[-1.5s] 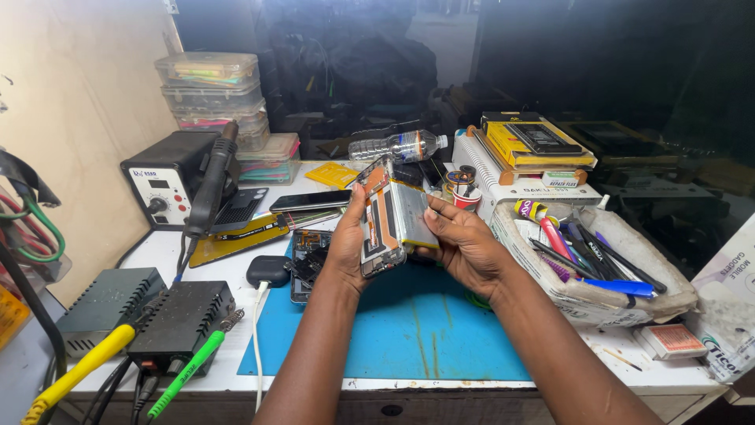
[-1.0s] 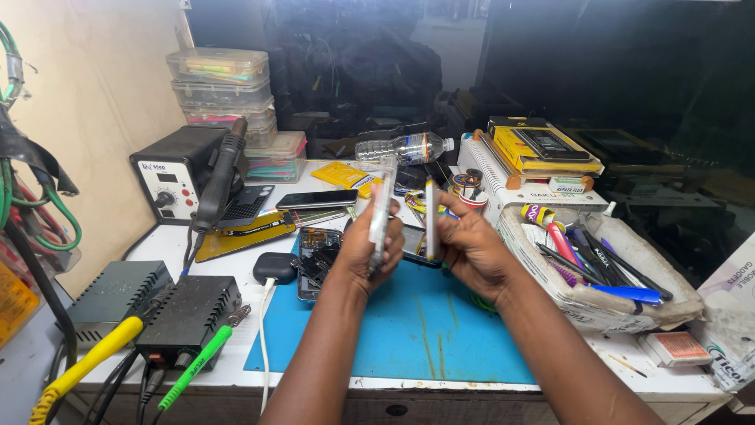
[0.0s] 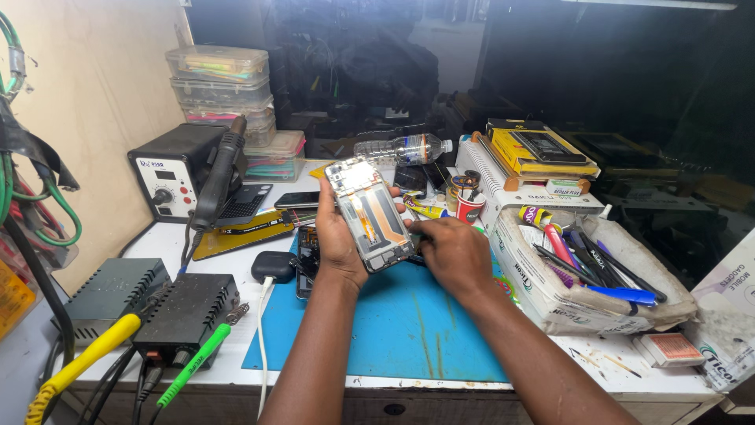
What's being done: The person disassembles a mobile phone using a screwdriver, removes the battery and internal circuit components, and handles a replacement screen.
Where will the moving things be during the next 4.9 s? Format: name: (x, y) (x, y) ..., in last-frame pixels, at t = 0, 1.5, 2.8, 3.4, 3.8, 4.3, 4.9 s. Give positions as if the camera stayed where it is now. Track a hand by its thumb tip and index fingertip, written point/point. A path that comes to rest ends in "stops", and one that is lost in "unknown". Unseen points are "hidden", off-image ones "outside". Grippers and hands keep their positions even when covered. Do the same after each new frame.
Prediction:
opened phone chassis with copper flex cable: (369, 214) (412, 244) (423, 247) (393, 238) (371, 221) (374, 220) (379, 219)
left hand: (316, 180)/(376, 174) (402, 191)/(439, 221) (416, 198)/(442, 231) (363, 193)/(395, 202) (330, 186)/(377, 186) (336, 184)/(387, 188) (339, 183)/(396, 195)
right hand: (422, 243)/(413, 226) (418, 229)/(423, 221) (427, 229)/(434, 224) (425, 231)/(426, 212) (423, 229)/(423, 215) (430, 224)/(426, 220) (411, 235)/(411, 207)

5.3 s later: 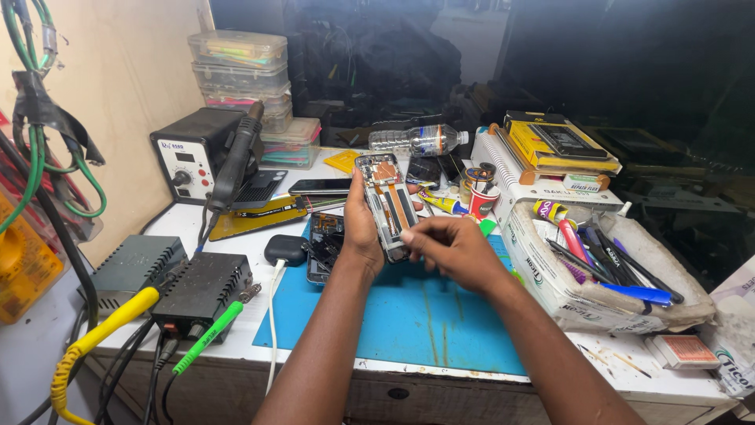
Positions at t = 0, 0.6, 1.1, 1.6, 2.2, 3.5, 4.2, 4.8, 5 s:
opened phone chassis with copper flex cable: (389, 208) (408, 214) (409, 215) (414, 216) (414, 221) (427, 231) stops
left hand: (352, 172)/(402, 176) (375, 170)/(426, 186) (396, 202)/(432, 195) (404, 208)/(430, 191) (400, 204)/(428, 205) (416, 198)/(434, 195) stops
right hand: (409, 241)/(408, 246) (406, 245)/(396, 224) (431, 216)/(421, 209) (416, 236)/(417, 222) (422, 224)/(422, 220) (424, 220)/(427, 230) (435, 212)/(439, 215) (454, 202)/(450, 198) (454, 203)/(450, 198)

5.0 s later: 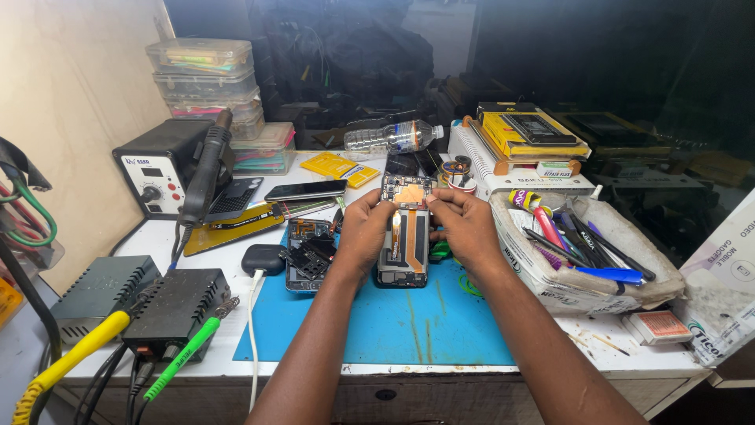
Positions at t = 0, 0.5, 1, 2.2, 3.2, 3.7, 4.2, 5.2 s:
left hand: (392, 204)/(407, 196) (399, 203)/(404, 185) (394, 201)/(408, 187) (396, 197)/(406, 181) (402, 200)/(406, 184) (392, 193)/(409, 186) stops
right hand: (430, 200)/(427, 195) (416, 205)/(431, 195) (410, 207)/(433, 195) (414, 203)/(431, 194) (425, 201)/(431, 187) (410, 212)/(411, 202) (411, 211)/(416, 201) (415, 204)/(438, 179)

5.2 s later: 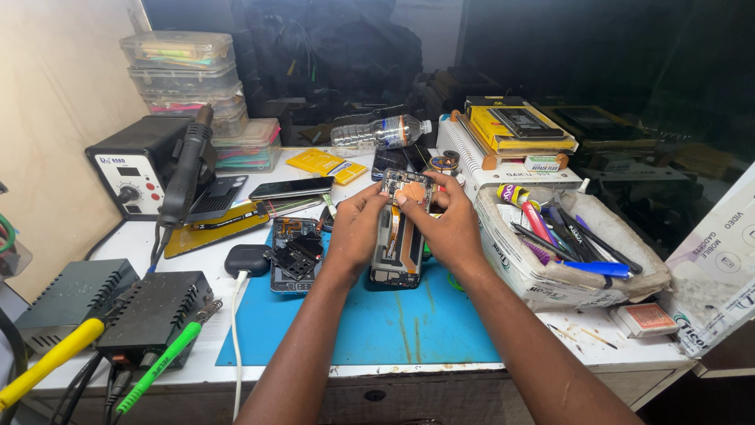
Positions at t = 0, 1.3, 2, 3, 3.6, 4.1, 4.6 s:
right hand: (402, 201)/(426, 175) (406, 201)/(434, 164) stops

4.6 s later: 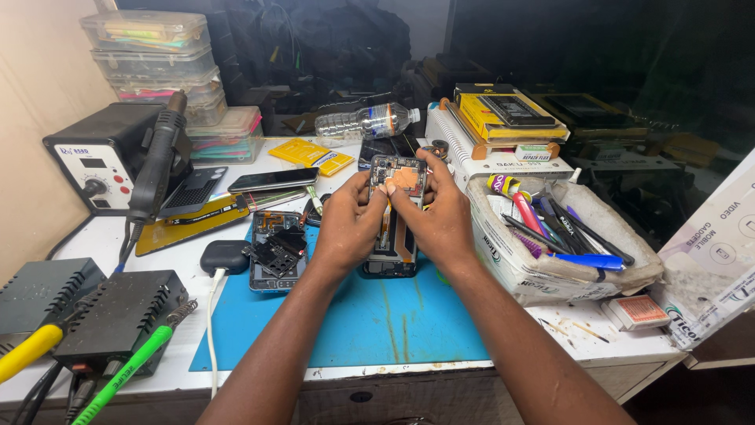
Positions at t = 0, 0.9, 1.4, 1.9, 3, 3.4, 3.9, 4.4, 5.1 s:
opened phone chassis with copper flex cable: (393, 217) (390, 215) (405, 215) (399, 215) (331, 190) (332, 188) (331, 186) (334, 179) (331, 176)
silver phone battery with yellow edges: hidden hidden hidden hidden (387, 217) (389, 221) (389, 196) (448, 196) outside
left hand: (384, 188)/(388, 178) (382, 188)/(387, 176) (398, 228)/(381, 171) (392, 199)/(390, 172) (309, 183)/(316, 176) (313, 189)/(315, 168) (308, 188)/(312, 170) (309, 179)/(311, 163) (307, 175)/(312, 162)
right hand: (394, 190)/(419, 151) (407, 184)/(415, 149) (419, 179)/(421, 153) (413, 180)/(417, 152) (382, 236)/(393, 198) (381, 233)/(387, 212) (398, 185)/(408, 186) (463, 211)/(488, 186) outside

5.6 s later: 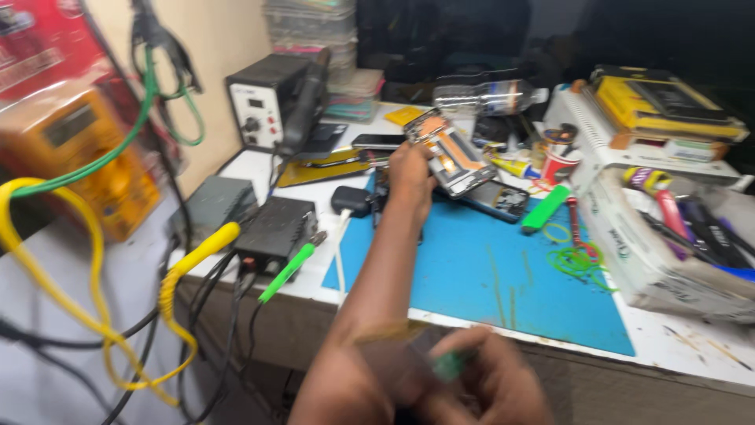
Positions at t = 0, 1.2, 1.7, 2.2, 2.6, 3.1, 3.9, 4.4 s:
opened phone chassis with copper flex cable: (449, 152) (478, 166) (478, 165) (494, 175) (494, 176) (491, 177) (492, 183) (465, 175)
silver phone battery with yellow edges: (398, 360) (483, 171) (482, 174) (495, 185) (494, 186) (491, 189) (495, 192) (468, 185)
left hand: (430, 149)/(436, 134) (464, 164)/(471, 139) (478, 160)/(471, 134) (495, 167)/(497, 139) (495, 168)/(497, 140) (493, 171)/(494, 141) (466, 128)/(520, 148) (455, 116)/(487, 151)
right hand: (419, 373)/(442, 338) (502, 166)/(502, 151) (504, 168)/(514, 162) (517, 148)/(514, 144) (515, 149)/(515, 147) (512, 154)/(512, 152) (513, 152)/(508, 152) (496, 162)/(481, 148)

